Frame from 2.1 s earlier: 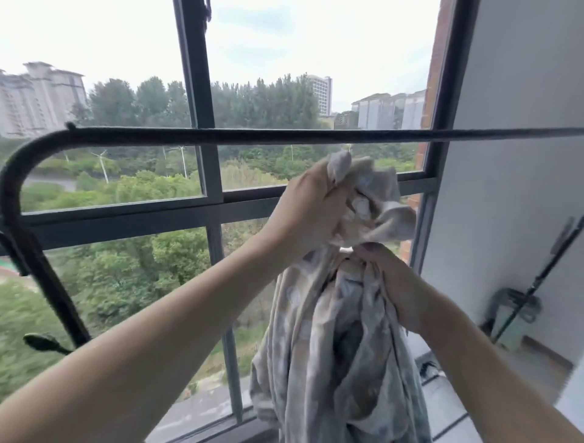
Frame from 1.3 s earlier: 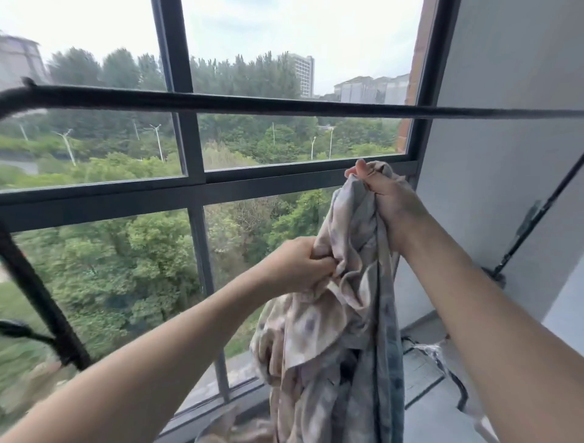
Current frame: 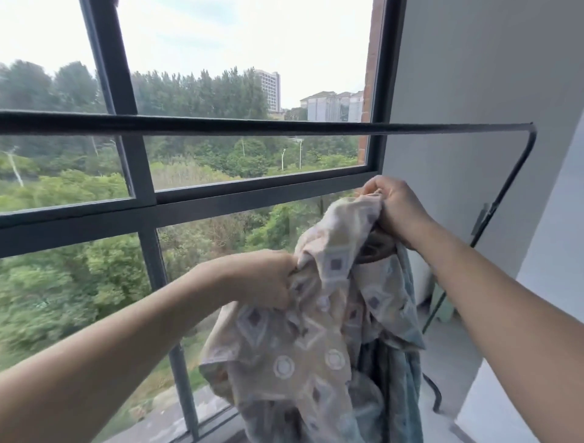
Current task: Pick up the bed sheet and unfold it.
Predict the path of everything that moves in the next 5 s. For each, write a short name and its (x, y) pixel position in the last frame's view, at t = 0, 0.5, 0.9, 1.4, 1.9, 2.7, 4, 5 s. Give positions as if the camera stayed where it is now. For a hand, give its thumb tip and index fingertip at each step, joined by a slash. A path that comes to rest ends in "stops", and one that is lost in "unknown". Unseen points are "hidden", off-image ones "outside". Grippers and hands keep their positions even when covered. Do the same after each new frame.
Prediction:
beige patterned bed sheet: (324, 329) (321, 327) (318, 309) (323, 302) (332, 332) (350, 321) (365, 296) (319, 320)
left hand: (291, 298)/(291, 287) (296, 301)/(281, 277) (287, 208)/(287, 213) (300, 225)/(300, 223) (321, 218)/(316, 224) (308, 194)/(310, 209) (299, 196)/(306, 207) (309, 198)/(317, 214)
right hand: (371, 202)/(363, 201) (370, 226)/(361, 229) (354, 197)/(346, 208) (374, 183)/(375, 192) (342, 258)/(332, 199) (327, 255)/(328, 224) (428, 187)/(425, 195) (338, 211)/(335, 218)

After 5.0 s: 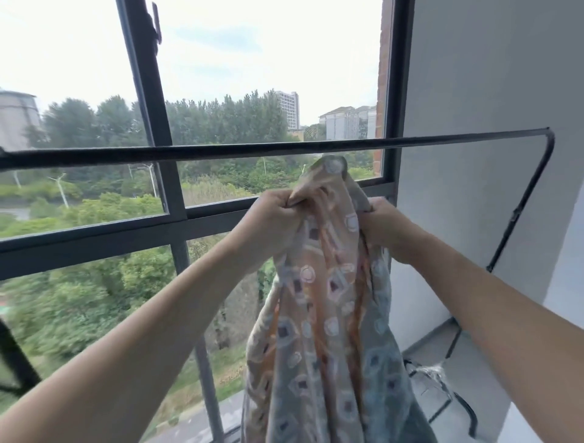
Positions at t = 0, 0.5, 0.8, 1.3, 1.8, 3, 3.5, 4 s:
beige patterned bed sheet: (328, 315) (325, 328) (310, 327) (302, 340) (313, 340) (318, 336) (311, 333) (317, 329)
left hand: (315, 206)/(322, 220) (281, 222)/(291, 225) (289, 207)/(296, 217) (273, 290)/(274, 274) (279, 250)/(269, 252) (278, 218)/(274, 224) (268, 302)/(267, 304) (283, 235)/(275, 235)
right hand: (345, 218)/(342, 225) (336, 249)/(323, 245) (348, 224)/(342, 227) (332, 223)/(325, 233) (327, 247)/(312, 244) (329, 242)/(328, 258) (357, 218)/(350, 213) (338, 224)/(348, 233)

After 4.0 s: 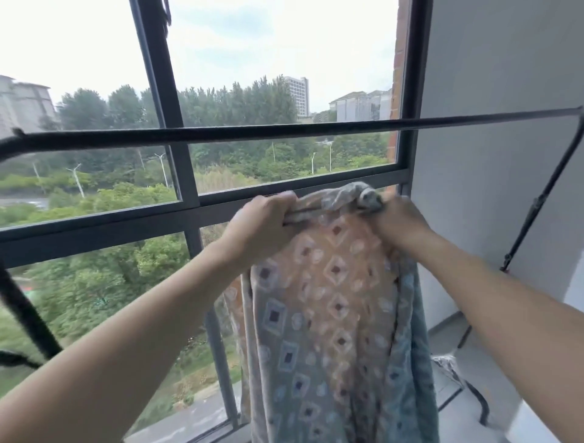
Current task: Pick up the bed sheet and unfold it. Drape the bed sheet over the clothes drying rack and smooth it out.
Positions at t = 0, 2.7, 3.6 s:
beige patterned bed sheet: (333, 315) (158, 203) (156, 248)
left hand: (299, 221)/(290, 220) outside (61, 137)/(55, 168)
right hand: (355, 209)/(365, 219) outside (196, 122)/(221, 128)

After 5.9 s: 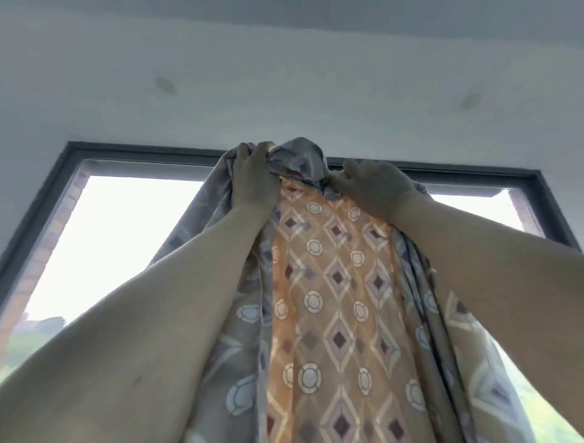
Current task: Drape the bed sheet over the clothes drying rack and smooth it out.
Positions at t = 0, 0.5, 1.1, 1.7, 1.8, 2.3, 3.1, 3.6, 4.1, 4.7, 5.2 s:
beige patterned bed sheet: hidden (331, 429) outside outside outside outside outside outside outside outside outside

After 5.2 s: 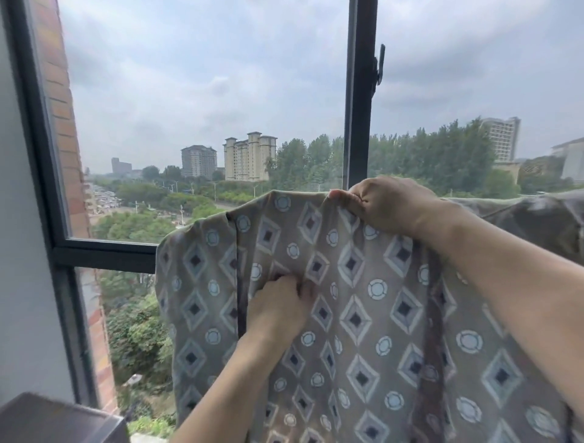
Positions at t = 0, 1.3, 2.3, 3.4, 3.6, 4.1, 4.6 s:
beige patterned bed sheet: (365, 315) (358, 293) (418, 324) (489, 305) (504, 312) (511, 325) (572, 335)
left hand: (312, 279)/(300, 294) (289, 172)/(283, 184) (492, 185)/(458, 196) (521, 188)/(500, 211) outside/(571, 217) outside/(563, 220) outside
right hand: (329, 194)/(369, 214) (340, 180)/(361, 207) (534, 218)/outside (567, 223)/(563, 233) outside outside outside

